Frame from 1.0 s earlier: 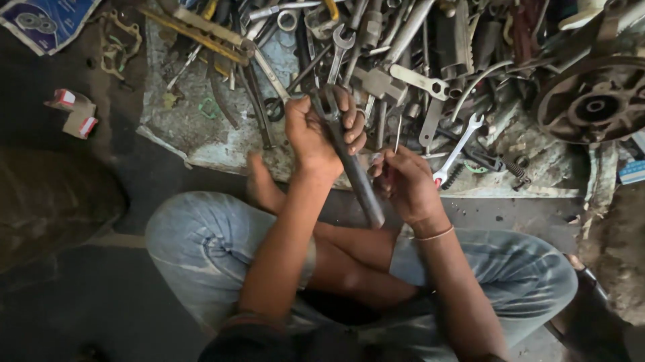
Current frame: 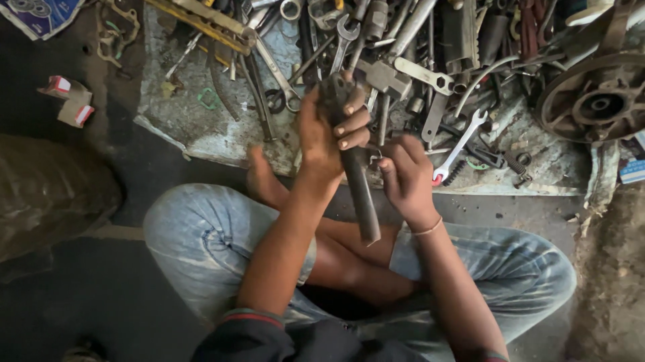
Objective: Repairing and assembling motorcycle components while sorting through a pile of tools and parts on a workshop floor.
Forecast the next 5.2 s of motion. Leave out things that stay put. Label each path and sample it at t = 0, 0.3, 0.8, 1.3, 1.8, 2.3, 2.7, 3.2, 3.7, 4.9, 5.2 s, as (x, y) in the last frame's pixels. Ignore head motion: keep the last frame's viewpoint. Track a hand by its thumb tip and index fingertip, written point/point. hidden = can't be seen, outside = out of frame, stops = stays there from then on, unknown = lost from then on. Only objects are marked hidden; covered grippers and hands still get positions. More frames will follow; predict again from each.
dark metal footrest rod: (354, 161) (362, 172) (359, 176) (362, 180) (352, 162) (349, 156) (370, 95) (368, 133) (383, 147) (320, 112) (299, 103)
small red-handled screwdriver: (381, 157) (386, 170) (381, 170) (383, 169) (391, 154) (393, 154) (394, 155) (399, 154) hidden (408, 133) (401, 144)
left hand: (320, 84)/(346, 81) (345, 87)/(379, 95) (366, 96)/(392, 108) (372, 103)/(394, 114) (320, 72)/(357, 80) (348, 77)/(363, 74) (375, 92)/(373, 77) (355, 70)/(372, 72) (376, 80)/(395, 82) (296, 63)/(320, 75) (257, 53)/(288, 65)
right hand: (378, 156)/(382, 156) (381, 154)/(390, 144) (382, 150)/(393, 144) (379, 145)/(397, 147) (413, 156)/(401, 158) (380, 153)/(378, 163) (380, 153)/(378, 168) (386, 155)/(386, 163) (386, 165)/(395, 181) (403, 135)/(389, 146) (394, 149)/(393, 132)

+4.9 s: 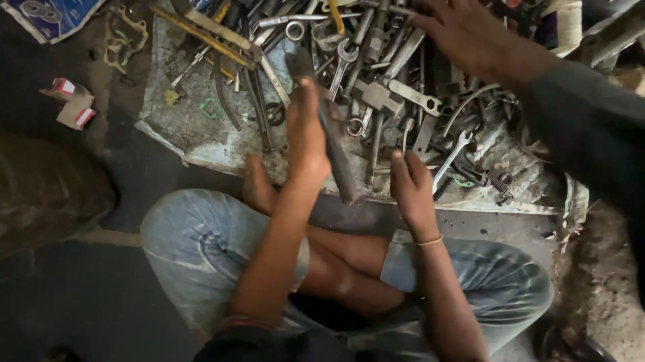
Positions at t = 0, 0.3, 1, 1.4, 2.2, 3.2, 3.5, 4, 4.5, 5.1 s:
dark metal footrest rod: (326, 128) (307, 120) (311, 113) (317, 113) (319, 115) stops
small red-handled screwdriver: (404, 151) (397, 162) (388, 158) (388, 155) (377, 163) (382, 169) (376, 169) (379, 167) (376, 180) (371, 184)
left hand: (307, 82)/(327, 95) (272, 72)/(297, 84) (278, 67)/(300, 77) (285, 66)/(311, 81) (287, 65)/(316, 82) (290, 65)/(316, 85) stops
right hand: (400, 152)/(386, 163) (390, 166)/(389, 150) (393, 168)/(386, 152) (395, 163)/(387, 141) (405, 158)/(383, 151) (390, 159)/(373, 153) (393, 159)/(375, 152) (403, 155)/(378, 163) (407, 153)/(376, 162) (416, 151)/(378, 165)

